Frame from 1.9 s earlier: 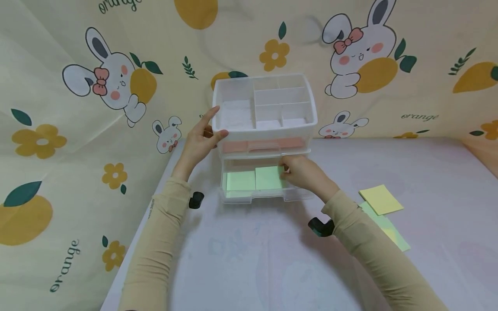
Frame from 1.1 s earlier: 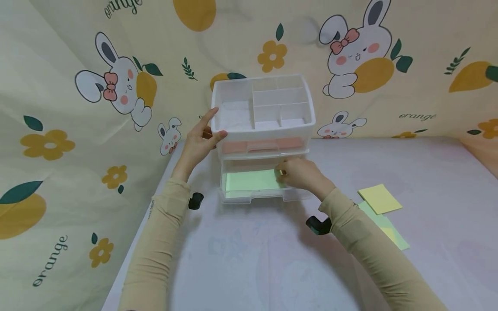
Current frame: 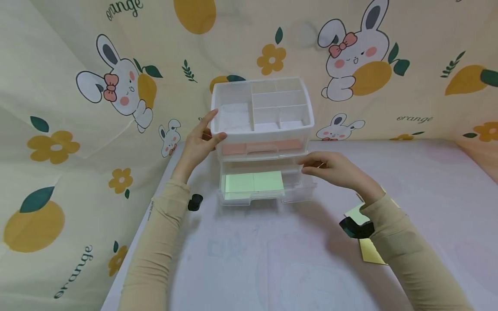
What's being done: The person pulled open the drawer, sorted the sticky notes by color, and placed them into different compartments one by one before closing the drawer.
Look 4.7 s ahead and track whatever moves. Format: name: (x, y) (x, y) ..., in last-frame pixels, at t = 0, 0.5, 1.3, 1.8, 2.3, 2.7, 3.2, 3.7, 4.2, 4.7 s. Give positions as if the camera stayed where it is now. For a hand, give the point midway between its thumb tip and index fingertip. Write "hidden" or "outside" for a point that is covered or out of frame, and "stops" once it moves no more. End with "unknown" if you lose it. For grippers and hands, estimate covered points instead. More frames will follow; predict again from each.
green sticky note pad: (356, 213) (356, 213) (356, 213) (356, 213) (361, 214) (360, 214) (361, 214) (360, 211) (356, 196) (353, 184)
right hand: (305, 168) (335, 178) (361, 205) (365, 209) (365, 208) (364, 208) (366, 207) (368, 199) (374, 185) (376, 173)

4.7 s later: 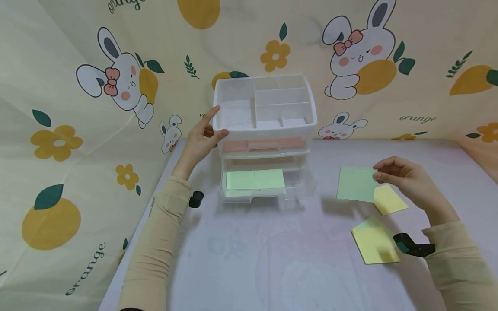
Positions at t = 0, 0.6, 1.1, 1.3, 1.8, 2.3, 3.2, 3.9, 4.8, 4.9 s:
green sticky note pad: (357, 184) (330, 160) (296, 160) (293, 165) (293, 172) (290, 176) stops
right hand: (378, 173) (354, 150) (318, 152) (313, 155) (310, 159) (305, 164) (306, 165) (310, 162) (350, 177) (355, 180)

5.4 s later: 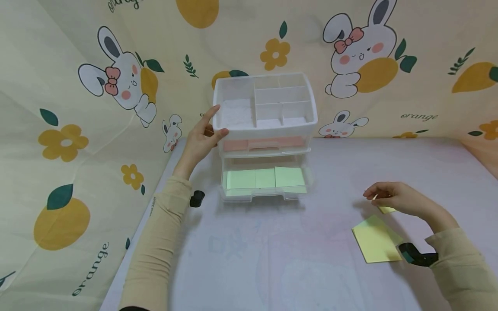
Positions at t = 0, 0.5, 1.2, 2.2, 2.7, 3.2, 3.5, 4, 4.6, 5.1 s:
green sticky note pad: (379, 225) (379, 225) (379, 225) (378, 213) (371, 193) (357, 176) (341, 165) (304, 157) (292, 171) (291, 173)
right hand: (372, 199) (377, 217) (377, 219) (385, 196) (388, 181) (378, 164) (362, 155) (326, 148) (309, 156) (305, 160)

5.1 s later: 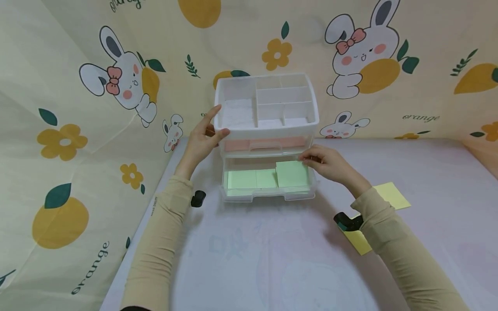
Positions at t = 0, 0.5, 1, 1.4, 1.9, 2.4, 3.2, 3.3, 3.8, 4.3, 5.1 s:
clear plastic drawer: (268, 184) (268, 184) (268, 184) (268, 184) (268, 184) (268, 184) (267, 182) (267, 180) (266, 169) (267, 160) (267, 160)
right hand: (305, 161) (307, 164) (307, 165) (303, 171) (290, 186) (275, 201) (272, 194) (272, 193) (270, 178) (269, 166) (270, 171)

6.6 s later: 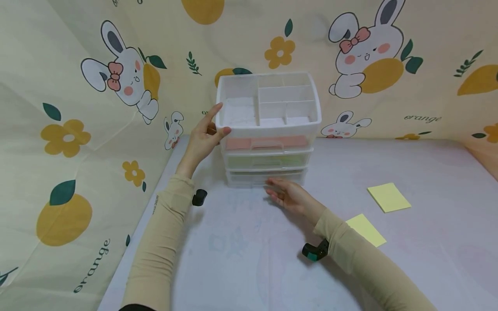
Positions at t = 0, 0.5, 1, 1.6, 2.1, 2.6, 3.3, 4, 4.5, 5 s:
clear plastic drawer: (265, 178) (266, 183) (267, 190) (269, 193) stops
right hand: (274, 180) (276, 187) (276, 199) (278, 205) (278, 208) (312, 182) (362, 193) (366, 219) (369, 224) (372, 219)

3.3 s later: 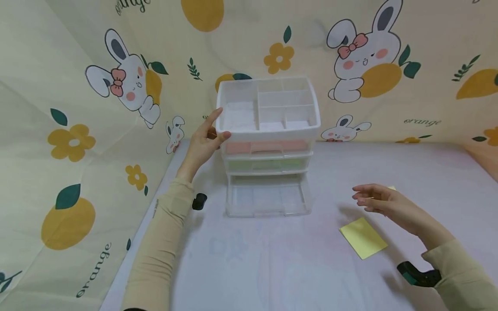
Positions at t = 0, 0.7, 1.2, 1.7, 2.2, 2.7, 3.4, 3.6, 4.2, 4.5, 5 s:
yellow sticky note pad: (363, 238) (363, 238) (364, 237) (365, 237) (366, 234) (342, 203) (295, 179) (281, 178) (254, 191) (246, 196) (245, 195)
right hand: (362, 196) (366, 223) (369, 227) (372, 223) (372, 213) (361, 190) (315, 167) (299, 166) (269, 180) (259, 185) (259, 186)

